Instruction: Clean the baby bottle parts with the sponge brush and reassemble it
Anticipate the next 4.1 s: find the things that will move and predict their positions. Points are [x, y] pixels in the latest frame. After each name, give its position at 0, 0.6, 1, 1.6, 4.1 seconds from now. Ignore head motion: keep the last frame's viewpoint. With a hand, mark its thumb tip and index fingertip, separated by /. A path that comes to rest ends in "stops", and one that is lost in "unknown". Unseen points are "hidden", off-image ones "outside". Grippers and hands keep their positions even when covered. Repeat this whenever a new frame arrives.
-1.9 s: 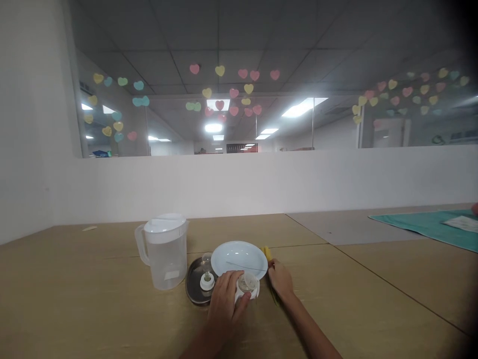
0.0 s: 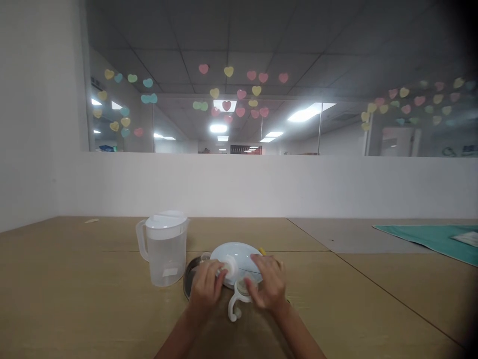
white collar with nipple: [228, 267] [250, 273] [256, 260] [251, 277] [248, 278]
left hand: [221, 271]/[223, 266] [238, 295]/[246, 296] [242, 289]/[245, 279] [246, 298]/[251, 291] [257, 316]/[265, 308]
right hand: [249, 275]/[249, 257] [252, 279]/[245, 276] [259, 266]/[259, 260] [256, 278]/[254, 270] [251, 276]/[249, 267]

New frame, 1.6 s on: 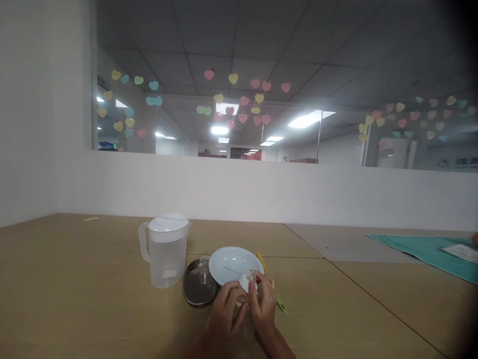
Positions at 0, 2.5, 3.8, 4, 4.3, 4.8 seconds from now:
left hand: [243, 302]/[247, 295] [253, 320]/[261, 312] [245, 307]/[238, 272] [245, 305]/[240, 272] [245, 308]/[244, 277] [246, 307]/[241, 276]
right hand: [252, 283]/[251, 275] [248, 281]/[246, 272] [252, 289]/[246, 294] [254, 282]/[247, 274] [256, 277]/[249, 280] [256, 274]/[244, 274]

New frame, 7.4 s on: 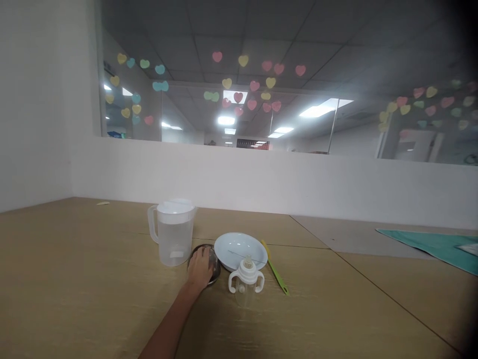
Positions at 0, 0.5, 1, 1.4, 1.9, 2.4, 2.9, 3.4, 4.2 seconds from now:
clear bottle cap: [211, 256] [223, 249] [242, 257] [249, 264] [249, 262] [250, 263] [248, 261] [250, 262] [269, 255]
left hand: [209, 261]/[210, 248] [225, 255]/[219, 242] [240, 270]/[237, 259] [247, 277]/[249, 257] [247, 281]/[246, 255] [245, 281]/[244, 254] [244, 280]/[243, 256] [247, 282]/[246, 257] [250, 288]/[244, 256]

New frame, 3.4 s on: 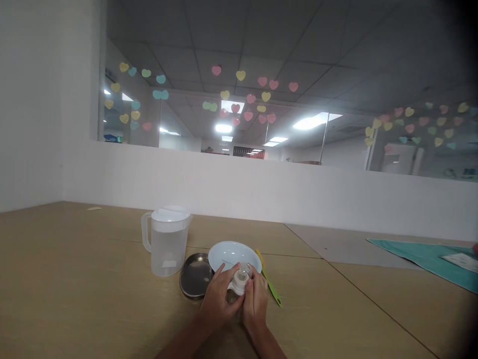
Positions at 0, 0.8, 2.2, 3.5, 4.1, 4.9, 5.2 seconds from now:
white collar with nipple: [240, 280] [238, 283] [237, 277] [271, 268] [269, 267] [254, 264] [256, 264]
clear bottle cap: [243, 272] [262, 266] hidden hidden hidden hidden hidden
left hand: [240, 294]/[240, 268] [243, 300]/[238, 266] [239, 292]/[230, 256] [246, 298]/[231, 256] [246, 297]/[233, 257] [245, 298]/[238, 261] [237, 281]/[234, 260]
right hand: [249, 282]/[247, 265] [257, 276]/[267, 260] [235, 280]/[236, 268] [260, 266]/[272, 259] [260, 261]/[270, 257] [253, 263]/[252, 257] [255, 263]/[254, 262]

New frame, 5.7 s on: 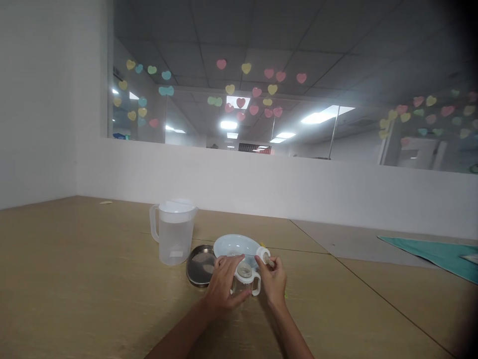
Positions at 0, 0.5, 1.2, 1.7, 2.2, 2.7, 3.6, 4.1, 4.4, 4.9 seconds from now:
translucent plastic pitcher: [176, 231] [176, 231] [176, 226] [184, 221] [208, 229] [203, 231] [176, 229] [174, 234] stops
green-handled yellow sponge brush: [264, 245] [264, 245] [264, 245] [264, 245] [264, 245] [264, 245] [267, 266] [268, 263] [269, 263] [272, 263]
left hand: [250, 291]/[245, 257] [248, 288]/[246, 258] [189, 238]/[155, 236] [190, 240]/[166, 228] [204, 248]/[192, 229] [196, 251]/[181, 233] [185, 245]/[159, 236] [195, 243]/[183, 227] [235, 253]/[236, 257] [236, 259]/[240, 255]
right hand: [257, 256]/[264, 260] [261, 260]/[264, 250] [253, 260]/[258, 254] [264, 259]/[258, 258] [258, 266]/[257, 280] [258, 265]/[257, 279] [269, 278]/[267, 269] [266, 273]/[267, 266] [267, 272]/[271, 265] [270, 273]/[273, 266]

